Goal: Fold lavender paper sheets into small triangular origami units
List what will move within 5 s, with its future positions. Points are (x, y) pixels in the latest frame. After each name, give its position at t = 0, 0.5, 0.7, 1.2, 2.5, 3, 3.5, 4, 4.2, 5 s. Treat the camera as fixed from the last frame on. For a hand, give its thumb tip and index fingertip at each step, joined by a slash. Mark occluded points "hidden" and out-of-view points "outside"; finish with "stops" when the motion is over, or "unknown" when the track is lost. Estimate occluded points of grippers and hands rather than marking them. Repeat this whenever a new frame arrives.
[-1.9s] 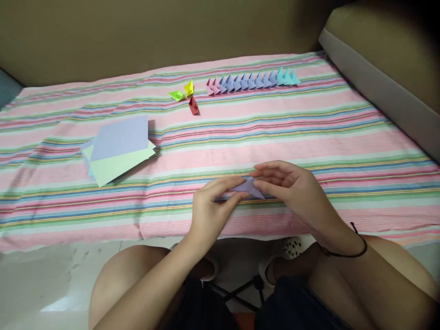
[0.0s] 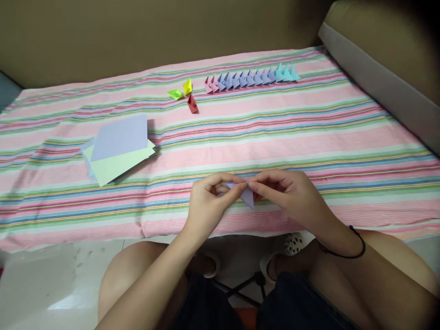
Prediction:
folded lavender origami piece: (246, 193) (247, 195) (247, 193) (248, 178) (247, 183) (246, 185) (245, 191) (244, 191) (246, 187) (247, 184)
left hand: (247, 185)/(244, 185) (247, 186)/(245, 185) (243, 180)/(242, 178) (252, 179)/(249, 184) (241, 170)/(235, 183) (235, 165)/(225, 190) (260, 179)/(253, 204) (246, 171)/(230, 196) (239, 167)/(223, 193) (259, 179)/(242, 204)
right hand: (250, 187)/(243, 189) (247, 190)/(245, 189) (250, 184)/(249, 190) (255, 173)/(255, 177) (254, 173)/(251, 181) (253, 175)/(251, 184) (248, 182)/(246, 186) (248, 183)/(250, 188) (248, 183)/(250, 187) (254, 174)/(254, 182)

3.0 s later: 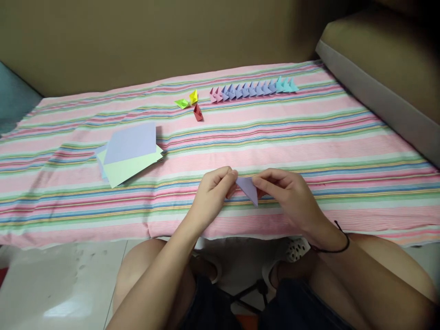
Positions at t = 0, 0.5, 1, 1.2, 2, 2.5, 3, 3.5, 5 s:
folded lavender origami piece: (248, 188) (247, 193) (247, 193) (248, 190) (249, 187) (252, 184) (253, 181) (255, 178) (255, 191)
left hand: (238, 169)/(229, 192) (261, 182)/(255, 205) (248, 175)/(233, 198) (241, 171)/(226, 195) (261, 183)/(244, 206) (271, 191)/(260, 213) (272, 191)/(257, 216) (271, 191)/(262, 216) (249, 175)/(236, 196)
right hand: (255, 179)/(253, 187) (250, 185)/(248, 189) (250, 186)/(252, 191) (250, 186)/(251, 190) (256, 178)/(256, 185) (257, 177)/(262, 187) (259, 174)/(264, 185) (264, 172)/(266, 182) (259, 179)/(265, 189)

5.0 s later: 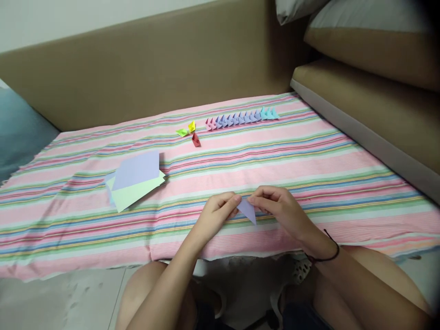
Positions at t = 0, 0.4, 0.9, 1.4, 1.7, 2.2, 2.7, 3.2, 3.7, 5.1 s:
folded lavender origami piece: (247, 209) (246, 197) (249, 187) (245, 193) (244, 199) (250, 188) (252, 185) (247, 188) (246, 184) (250, 190)
left hand: (241, 195)/(231, 214) (240, 190)/(241, 210) (265, 199)/(254, 207) (251, 187)/(241, 207) (243, 181)/(233, 203) (248, 185)/(247, 177) (255, 191)/(251, 175) (252, 190)/(245, 181) (247, 185)/(232, 173) (259, 196)/(253, 191)
right hand: (249, 199)/(255, 207) (252, 190)/(258, 199) (258, 181)/(261, 192) (254, 186)/(257, 195) (250, 188)/(258, 199) (257, 181)/(254, 188) (260, 178)/(252, 175) (253, 187)/(252, 182) (254, 184)/(252, 175) (256, 187)/(254, 184)

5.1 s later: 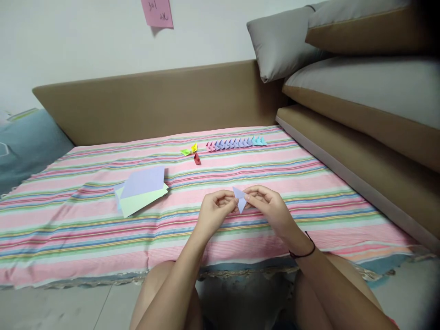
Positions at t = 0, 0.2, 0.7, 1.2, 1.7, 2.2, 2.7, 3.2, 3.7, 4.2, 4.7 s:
lavender and pale green paper sheets: (144, 183) (144, 183) (144, 183) (144, 183) (144, 183) (144, 183) (144, 183) (144, 183) (185, 157) (183, 156) (175, 146)
left hand: (246, 202)/(242, 199) (242, 200)/(241, 198) (241, 199)/(239, 194) (242, 197)/(244, 192) (240, 197)/(242, 192) (237, 198)/(238, 193) (239, 197)/(238, 199) (220, 188)/(220, 193) (190, 176)/(186, 174) (193, 167)/(188, 165) (172, 152)/(168, 154)
right hand: (244, 196)/(243, 194) (245, 196)/(243, 192) (241, 200)/(243, 197) (244, 197)/(244, 195) (244, 196)/(244, 194) (244, 198)/(243, 194) (242, 199)/(243, 192) (239, 197)/(239, 198) stops

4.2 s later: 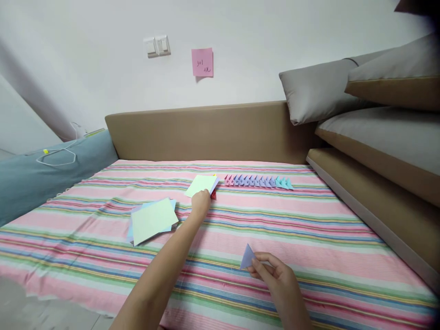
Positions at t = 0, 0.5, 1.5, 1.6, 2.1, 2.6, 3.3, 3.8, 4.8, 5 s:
folded lavender origami piece: (247, 258) (249, 258) (240, 269) (241, 267) (246, 270) (256, 264) (251, 255) (256, 261) stops
lavender and pale green paper sheets: (202, 186) (197, 176) (156, 217) stops
left hand: (210, 198)/(206, 195) (192, 182)/(189, 182) (178, 238)/(178, 246) (220, 251)/(219, 256) (248, 252)/(249, 264) (257, 272)/(256, 255) (253, 264)/(253, 247) (255, 266)/(254, 248) (249, 266)/(260, 265) (252, 266)/(259, 262)
right hand: (252, 257)/(250, 260) (253, 260)/(253, 262) (243, 271)/(244, 265) (245, 269)/(246, 263) (250, 265)/(251, 264) (258, 258)/(260, 256) (253, 268)/(253, 252) (262, 270)/(255, 255) (266, 268)/(264, 259) (262, 266)/(264, 259)

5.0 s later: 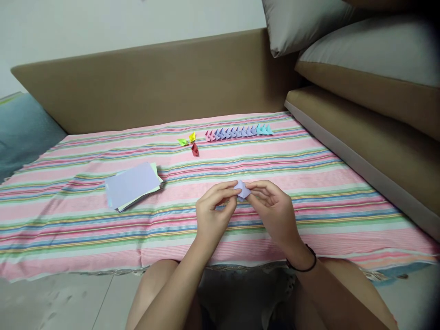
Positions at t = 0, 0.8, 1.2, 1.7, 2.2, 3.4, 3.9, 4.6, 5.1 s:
folded lavender origami piece: (242, 190) (236, 192) (231, 191) (232, 195) (231, 198) (231, 207) (235, 193) (235, 192) (238, 194)
left hand: (237, 196)/(243, 191) (238, 195)/(231, 187) (236, 193)/(230, 185) (239, 196)/(237, 190) (234, 192)/(234, 196) (237, 198)/(233, 201) (236, 191)/(233, 198) (232, 195)/(225, 208) (238, 193)/(238, 194)
right hand: (245, 193)/(247, 188) (246, 192)/(243, 185) (236, 198)/(240, 196) (236, 202)/(240, 199) (232, 200)/(233, 213) (234, 207)/(237, 220) (238, 194)/(239, 210) (234, 197)/(235, 201) (242, 194)/(240, 192)

